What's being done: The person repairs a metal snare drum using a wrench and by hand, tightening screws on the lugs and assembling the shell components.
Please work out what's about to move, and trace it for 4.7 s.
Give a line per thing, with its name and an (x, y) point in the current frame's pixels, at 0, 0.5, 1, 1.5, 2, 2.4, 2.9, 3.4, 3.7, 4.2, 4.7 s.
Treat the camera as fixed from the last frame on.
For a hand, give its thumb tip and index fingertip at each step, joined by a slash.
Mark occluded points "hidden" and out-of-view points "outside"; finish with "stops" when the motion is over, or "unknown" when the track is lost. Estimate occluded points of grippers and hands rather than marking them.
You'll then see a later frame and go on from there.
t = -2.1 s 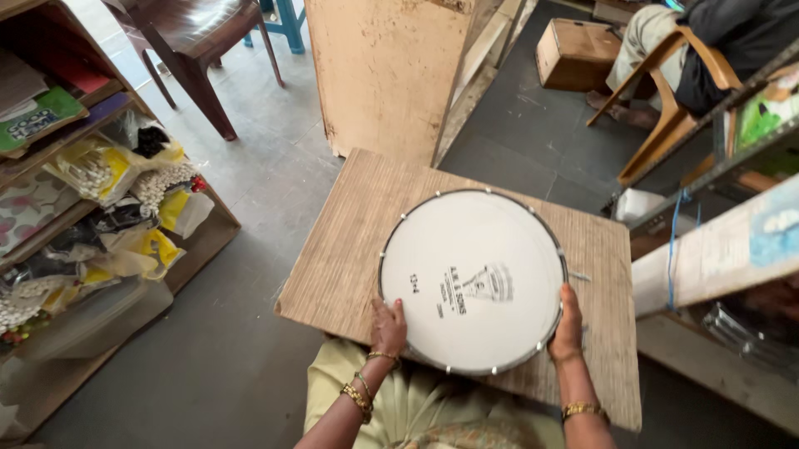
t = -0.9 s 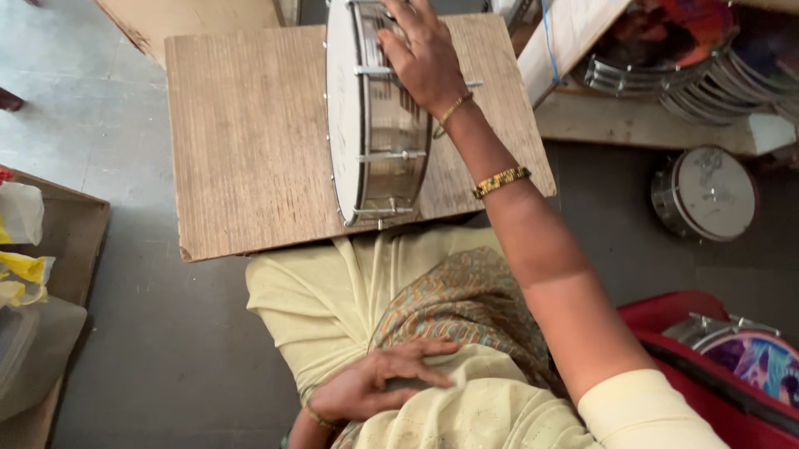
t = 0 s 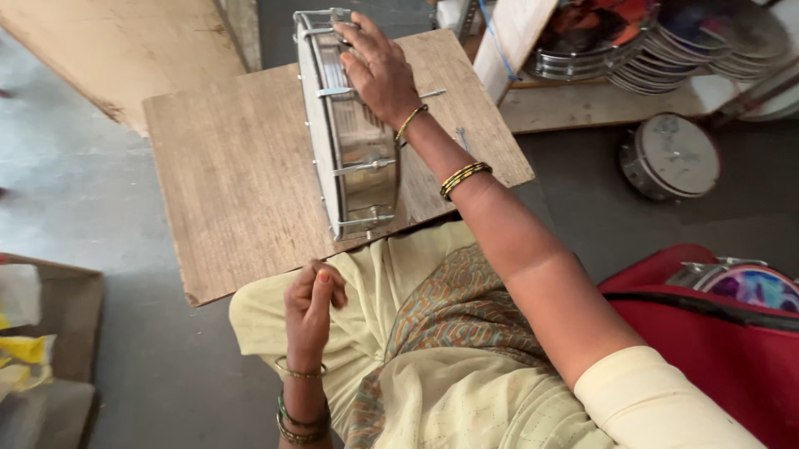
metal snare drum with white head: (350, 127) (346, 136) (355, 129) (376, 100) (375, 110) (372, 124) (364, 135) (357, 130) stops
small open-ended wrench: (462, 138) (462, 138) (462, 138) (462, 138) (470, 141) (468, 143) (513, 68) (459, 61) (445, 66) (459, 29) (488, 98)
left hand: (323, 270)/(338, 286) (337, 128)/(329, 113) (342, 93)/(341, 65) (351, 79)/(346, 48) (352, 84)/(344, 51) (352, 86)/(341, 52) (358, 88)/(354, 52) (350, 87)/(345, 48) stops
right hand: (347, 59)/(341, 26) (355, 96)/(338, 64) (390, 121)/(384, 93) (465, 164)/(478, 162) (462, 168)/(480, 165) (471, 153)/(480, 156) (529, 63)/(526, 65) (479, 45)/(474, 23) (464, 48)/(456, 30) (477, 51)/(461, 50) (496, 118)/(497, 120)

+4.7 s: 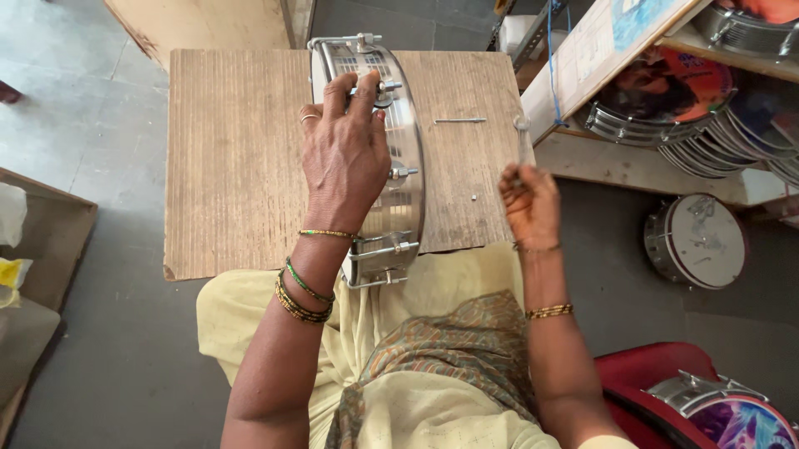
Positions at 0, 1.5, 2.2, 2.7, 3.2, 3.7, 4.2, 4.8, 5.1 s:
small open-ended wrench: (523, 152) (393, 132) (458, 249) (400, 130) (400, 219) (420, 146) (385, 214) (415, 148) (411, 155)
left hand: (374, 117)/(374, 74) (371, 114)/(368, 74) (368, 112)/(364, 73) (371, 126)/(369, 79) (368, 120)/(374, 82) (371, 135)/(377, 91) (361, 112)/(373, 77) (383, 138)/(385, 94) (378, 139)/(389, 97)
right hand: (527, 168)/(528, 170) (400, 94)/(399, 86) (471, 218)/(474, 212) (396, 83)/(386, 74) (418, 233)/(422, 242) (424, 93)/(416, 87) (402, 239)/(391, 243) (421, 94)/(412, 90) (424, 115)/(419, 108)

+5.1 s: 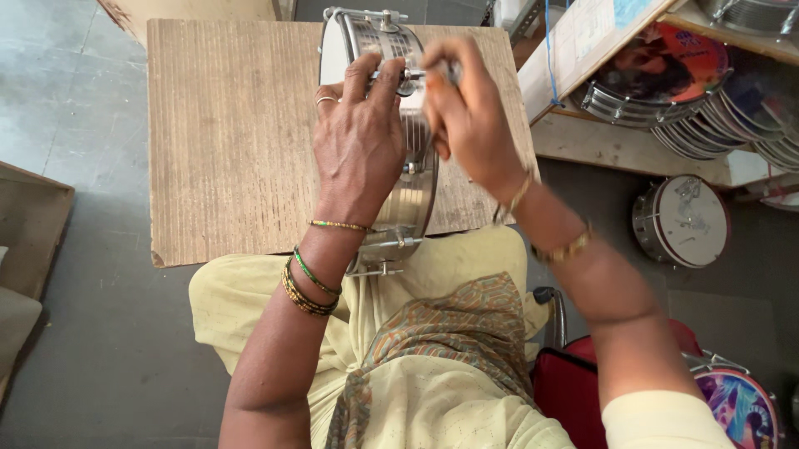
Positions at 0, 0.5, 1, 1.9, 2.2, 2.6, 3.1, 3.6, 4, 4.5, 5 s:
metal snare drum with white head: (381, 145) (375, 143) (382, 144) (379, 145) (374, 143) (373, 143) (375, 146) (376, 158) (372, 159) (370, 161) (353, 162)
small open-ended wrench: (432, 118) (460, 123) (436, 125) (418, 115) (412, 195) (448, 116) (437, 128) (468, 80) (413, 75) (398, 87) (432, 143)
left hand: (384, 110)/(397, 64) (377, 99)/(383, 56) (389, 106)/(399, 61) (377, 108)/(389, 60) (367, 105)/(383, 58) (366, 112)/(381, 63) (368, 117)/(384, 68) (376, 138)/(377, 95) (378, 162)/(382, 121) (358, 188)/(380, 132) (339, 150)/(344, 107)
right hand: (434, 82)/(429, 76) (479, 91)/(475, 82) (431, 120)/(428, 96) (410, 72)/(399, 63) (401, 245)/(397, 242) (457, 71)/(447, 49) (431, 123)/(428, 107) (488, 39)/(478, 17) (403, 17)/(390, 18) (380, 32)/(366, 31) (435, 163)/(433, 155)

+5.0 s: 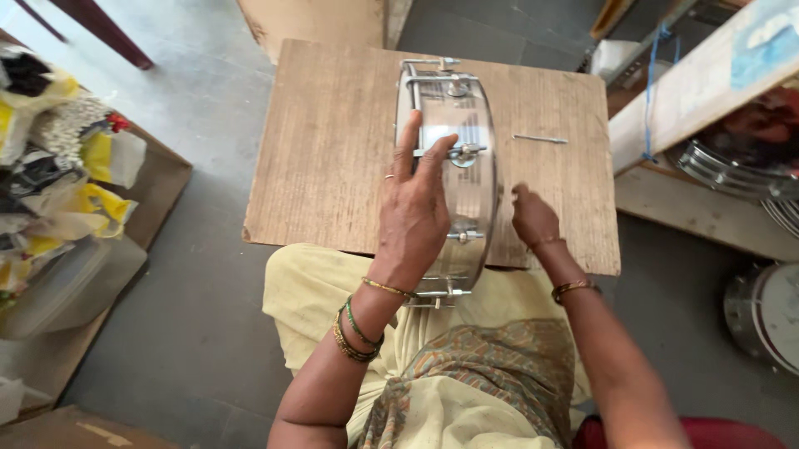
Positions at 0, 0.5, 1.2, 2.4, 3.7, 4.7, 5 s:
metal snare drum with white head: (447, 185) (461, 180) (454, 178) (446, 180) (454, 173) (450, 154) (452, 155)
small open-ended wrench: (513, 183) (519, 224) stops
hooked metal tension rod with nut: (463, 236) (463, 236) (463, 236) (463, 236) (445, 183) (448, 128) (453, 129)
left hand: (436, 172)/(450, 136) (443, 156)/(463, 116) (448, 143)/(463, 105) (439, 143)/(448, 102) (423, 177)/(417, 151) (435, 141)/(415, 107) (433, 141)/(415, 105)
right hand: (516, 200)/(516, 192) (551, 181)/(543, 174) (495, 208)/(490, 186) (465, 243)/(514, 173) (483, 175)/(481, 152) (485, 137)/(490, 108) (479, 143)/(489, 118)

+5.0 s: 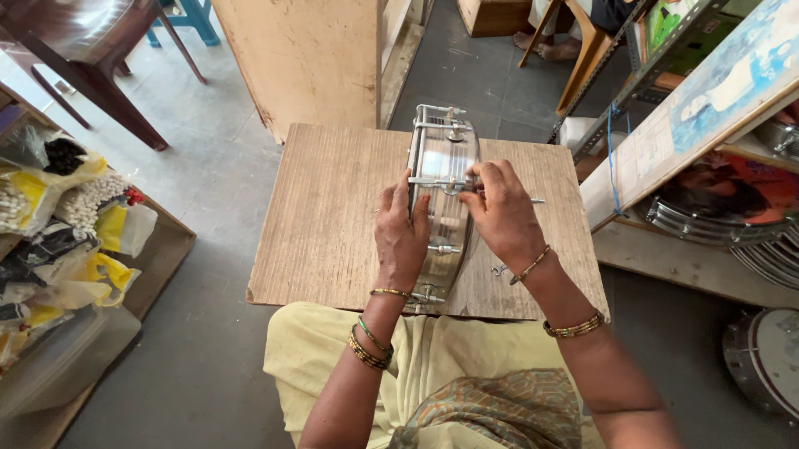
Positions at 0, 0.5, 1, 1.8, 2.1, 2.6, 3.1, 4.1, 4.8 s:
metal snare drum with white head: (441, 207) (440, 207) (443, 205) (441, 207) (441, 208) (443, 208) (437, 206) (436, 195) (443, 183)
hooked metal tension rod with nut: (441, 183) (438, 183) (442, 182) (436, 184) (438, 182) (459, 184) (464, 160) (549, 260) (522, 248)
left hand: (424, 196)/(407, 167) (423, 198)/(408, 170) (426, 195)/(410, 168) (429, 199)/(412, 178) (423, 199)/(406, 169) (411, 196)/(406, 169) (407, 208)/(418, 172) (407, 191)/(415, 174) (403, 190)/(412, 172)
right hand: (464, 196)/(470, 175) (463, 188)/(462, 170) (465, 195)/(473, 177) (461, 189)/(462, 173) (458, 190)/(461, 175) (480, 191)/(480, 178) (486, 146)/(487, 133) (559, 253)/(566, 250) (514, 270)/(510, 264)

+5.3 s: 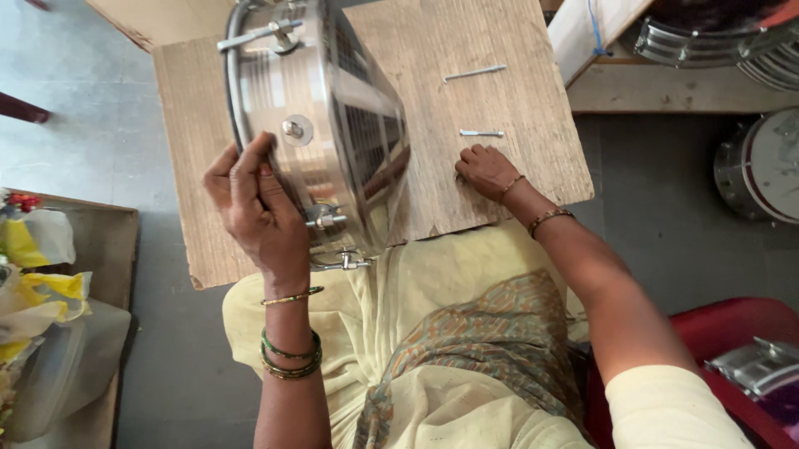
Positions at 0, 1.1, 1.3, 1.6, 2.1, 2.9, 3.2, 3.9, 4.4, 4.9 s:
metal snare drum with white head: (318, 132) (331, 158) (333, 169) (338, 204) (350, 216) (345, 220) (350, 217) (358, 205) (353, 207) (353, 213)
small open-ended wrench: (467, 172) (488, 142) (493, 145) (494, 122) (489, 139) (411, 137) (402, 137) (472, 235) (403, 128) (413, 219)
left hand: (262, 162)/(264, 137) (258, 68)/(249, 31) (263, 96)/(257, 82) (310, 170)/(297, 170) (351, 202)/(339, 199) (361, 226)/(349, 222) (364, 226)/(351, 220) (354, 216)/(341, 213) (358, 220)/(344, 212) (350, 221)/(336, 215)
right hand: (470, 172)/(466, 171) (492, 133)/(501, 135) (503, 124)/(501, 124) (512, 94)/(505, 93) (476, 105)/(458, 93) (354, 120)/(353, 108) (335, 116)/(339, 112) (443, 277)/(450, 263) (349, 99)/(345, 94) (372, 274)/(367, 283)

